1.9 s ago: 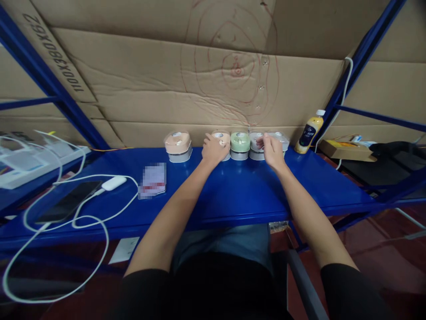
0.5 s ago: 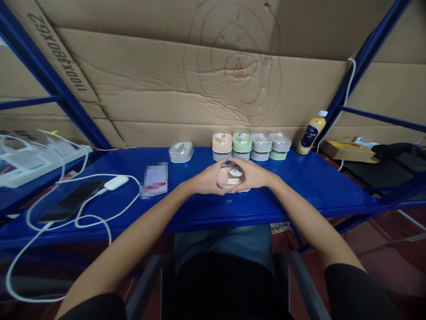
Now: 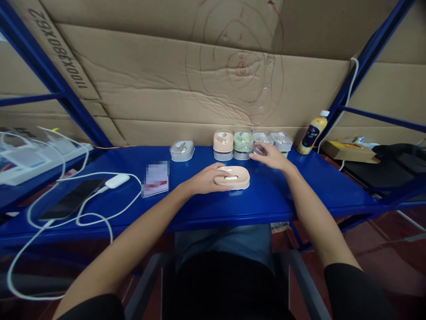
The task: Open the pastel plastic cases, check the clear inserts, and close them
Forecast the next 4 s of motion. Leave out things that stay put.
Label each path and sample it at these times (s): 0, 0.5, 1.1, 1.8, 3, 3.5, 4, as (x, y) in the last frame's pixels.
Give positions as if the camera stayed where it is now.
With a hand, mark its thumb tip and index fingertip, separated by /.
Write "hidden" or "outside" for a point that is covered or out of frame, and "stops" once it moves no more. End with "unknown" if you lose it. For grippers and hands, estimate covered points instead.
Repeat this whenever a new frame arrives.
peach plastic case: (234, 177) (215, 164) (234, 179) (227, 179) (205, 153) stops
gray plastic case: (182, 150) (182, 150) (182, 150) (182, 150) (182, 150) (184, 150) (185, 163)
clear plastic lid: (259, 150) (259, 154) (258, 153) (231, 175) (203, 149) (203, 145) (203, 145)
clear plastic lid: (182, 146) (182, 146) (182, 146) (182, 146) (182, 146) (183, 152) (185, 158)
left hand: (231, 190)/(234, 177) (215, 168)/(213, 170) (232, 192)/(234, 170) (227, 195)/(225, 159) (215, 161)/(200, 156) (203, 157)/(188, 143) (201, 176)/(190, 165)
right hand: (248, 157)/(251, 147) (248, 161)/(251, 153) (247, 159)/(250, 150) (228, 191)/(220, 166) (240, 156)/(236, 164) (239, 158)/(236, 167) unknown

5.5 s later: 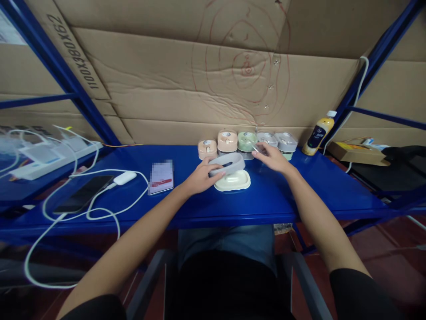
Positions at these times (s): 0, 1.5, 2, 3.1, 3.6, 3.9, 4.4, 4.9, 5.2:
peach plastic case: (208, 149) (208, 149) (208, 149) (212, 156) (197, 156) (189, 156) stops
gray plastic case: (227, 164) (229, 179) (229, 175) (210, 141) (195, 141) (188, 142) stops
gray plastic case: (286, 141) (286, 141) (286, 141) (286, 142) (274, 142) (267, 141) (265, 142) (278, 127) (241, 157)
green plastic case: (286, 156) (286, 156) (286, 156) (284, 156) (272, 156) (264, 156) (264, 151) stops
gray plastic case: (267, 140) (267, 140) (267, 140) (267, 142) (254, 142) (247, 142) stops
gray plastic case: (266, 156) (266, 156) hidden (265, 156) (253, 156) (246, 156) stops
peach plastic case: (228, 140) (228, 140) (228, 140) (228, 141) (213, 141) (206, 141) stops
gray plastic case: (227, 155) (227, 155) (227, 155) (228, 156) (215, 156) (207, 156) stops
green plastic case: (247, 140) (247, 140) (247, 140) (248, 141) (234, 141) (227, 140) stops
gray plastic case: (246, 156) (246, 156) (246, 156) (247, 156) (234, 156) (227, 156) stops
clear plastic lid: (260, 148) (232, 174) (229, 171) (210, 137) (195, 137) (188, 136) (186, 136) stops
clear plastic lid: (286, 138) (286, 138) (286, 138) (286, 138) (274, 138) (267, 137) (265, 137) (280, 124) (241, 152)
clear plastic lid: (267, 137) (267, 137) (267, 137) (267, 138) (254, 137) (247, 137) stops
left hand: (225, 174)/(225, 170) (232, 194)/(229, 164) (226, 190)/(223, 162) (203, 134)/(195, 135) (190, 130)/(184, 137) (182, 128)/(176, 137) (189, 127)/(178, 124) (227, 150)/(224, 143) (230, 168)/(230, 149)
right hand: (251, 154)/(253, 147) (231, 191)/(222, 167) (252, 149)/(242, 148) unknown

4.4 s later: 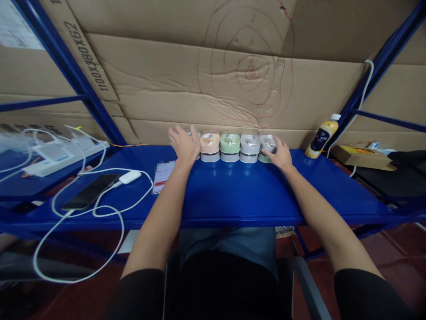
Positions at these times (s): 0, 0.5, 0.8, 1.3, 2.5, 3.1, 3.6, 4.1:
gray plastic case: (268, 144) (281, 130) (244, 159) (236, 178) (231, 170) (211, 164) (231, 176) (236, 176)
clear plastic lid: (268, 140) (283, 126) (244, 154) (236, 173) (260, 169) stops
left hand: (193, 128)/(182, 125) (230, 152)/(227, 144) (233, 169)/(232, 150) (231, 191)/(231, 165) (231, 178)/(232, 173) (213, 172)/(208, 169) (232, 187)/(230, 168) (236, 187)/(233, 162)
right hand: (261, 151)/(273, 138) (283, 135)/(288, 125) (260, 163)/(250, 148) (252, 192)/(236, 166) (260, 183)/(254, 162) stops

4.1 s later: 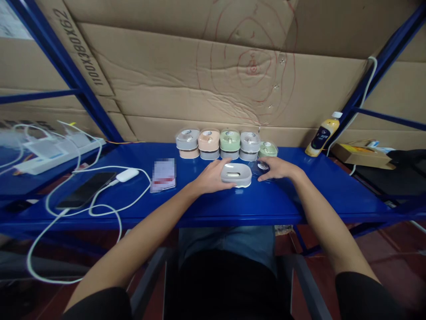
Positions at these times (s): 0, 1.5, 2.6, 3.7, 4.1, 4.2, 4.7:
gray plastic case: (236, 174) (296, 161) (284, 150) stops
green plastic case: (268, 149) (268, 149) (269, 167) (238, 179) (236, 176) (235, 173) (219, 160)
clear plastic lid: (261, 167) (296, 157) (284, 146) stops
clear plastic lid: (268, 146) (268, 146) (269, 162) (263, 163) (262, 166) stops
left hand: (236, 186)/(233, 161) (237, 184)/(233, 160) (236, 183)/(234, 164) (236, 193)/(239, 179) (235, 184)/(237, 178) (233, 180)/(233, 175) (221, 169)/(216, 162)
right hand: (258, 181)/(254, 162) (294, 153)/(302, 154) (265, 165)/(273, 160) (259, 170)/(264, 159) (258, 174)/(263, 162) (259, 174)/(263, 162) (261, 176)/(264, 161)

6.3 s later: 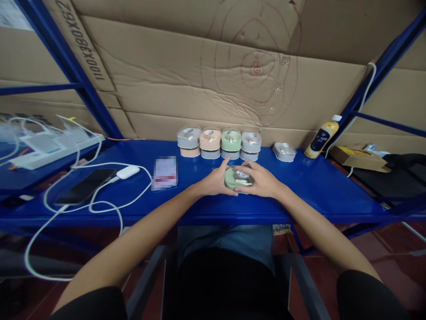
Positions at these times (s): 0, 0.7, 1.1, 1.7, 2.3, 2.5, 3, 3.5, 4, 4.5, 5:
green plastic case: (238, 179) (272, 164) (267, 150) stops
gray plastic case: (251, 141) (251, 141) (251, 141) (249, 142) (242, 178) (238, 178) (236, 177) (239, 176) (221, 163) (240, 178) (238, 178)
clear plastic lid: (242, 176) (272, 161) (267, 147) stops
clear plastic lid: (251, 137) (251, 137) (251, 137) (249, 137) (242, 173) (239, 174) (238, 174) (272, 154) (264, 167) (267, 162) (241, 175)
left hand: (238, 196)/(233, 155) (235, 185)/(234, 164) (236, 186)/(234, 165) (235, 186)/(234, 165) (231, 180)/(232, 158) (233, 188)/(231, 161) (236, 194)/(232, 156) (237, 185)/(238, 178) (221, 170)/(216, 168) (237, 188)/(237, 172) (238, 194)/(231, 156)
right hand: (236, 190)/(231, 169) (269, 177)/(274, 158) (264, 158)/(273, 148) (247, 155)/(247, 137) (252, 196)/(244, 170) (251, 195)/(242, 173) (234, 192)/(229, 165) (265, 155)/(264, 151) (262, 178)/(258, 163) (260, 171)/(260, 159) (235, 190)/(228, 166)

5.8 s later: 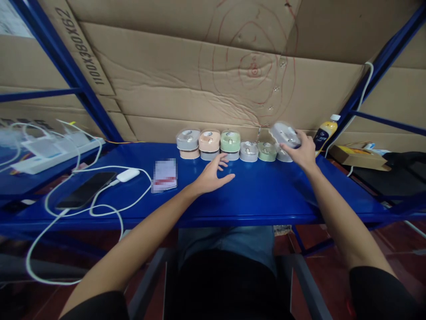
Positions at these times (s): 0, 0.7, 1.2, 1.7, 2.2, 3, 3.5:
gray plastic case: (249, 151) (249, 151) (251, 162) (235, 178) (238, 176) (237, 172) (240, 178)
clear plastic lid: (249, 147) (249, 147) (251, 158) (236, 173) (261, 158) (261, 159) (241, 173)
left hand: (234, 175)/(230, 155) (233, 178)/(230, 159) (233, 178)/(231, 161) (235, 193)/(232, 156) (235, 188)/(239, 178) (233, 180)/(234, 172) (238, 194)/(231, 156)
right hand: (279, 146)/(292, 131) (269, 144)/(279, 135) (244, 159)/(252, 154) (236, 192)/(229, 161) (258, 165)/(258, 154) (257, 168)/(258, 156) (240, 190)/(233, 165)

